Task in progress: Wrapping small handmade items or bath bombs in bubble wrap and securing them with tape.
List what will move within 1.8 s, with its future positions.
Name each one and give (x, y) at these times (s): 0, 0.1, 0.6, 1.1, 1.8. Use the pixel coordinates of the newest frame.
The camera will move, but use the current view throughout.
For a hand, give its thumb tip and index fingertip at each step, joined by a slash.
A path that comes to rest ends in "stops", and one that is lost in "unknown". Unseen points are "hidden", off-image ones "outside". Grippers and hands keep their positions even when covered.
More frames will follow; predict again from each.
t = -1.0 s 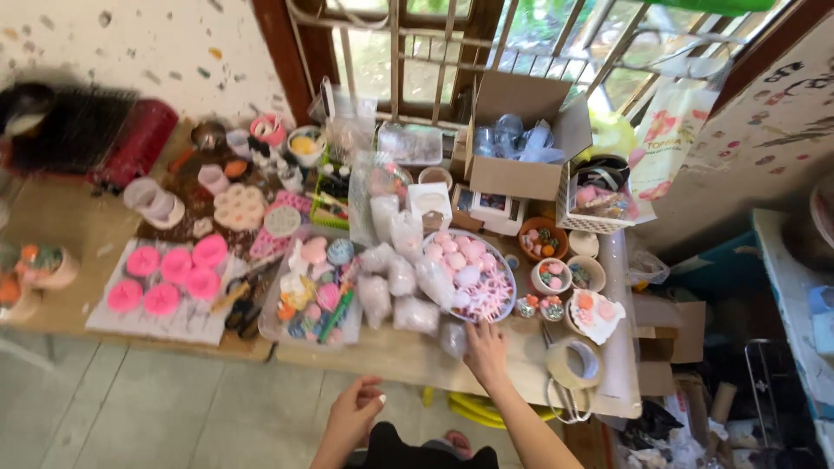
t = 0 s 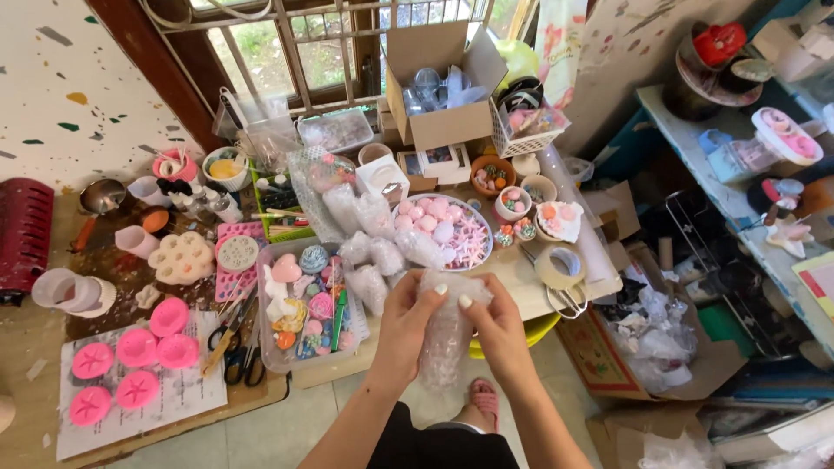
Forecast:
bubble-wrapped item: (446, 328) (447, 328) (434, 318) (471, 310) (466, 318)
left hand: (438, 291)/(442, 284) (437, 292)/(441, 280) (415, 285)/(447, 290) (463, 367)/(416, 276) (478, 359)/(457, 276)
right hand: (463, 302)/(462, 287) (468, 293)/(460, 284) (463, 355)/(445, 302) (471, 346)/(496, 284) (472, 339)/(473, 308)

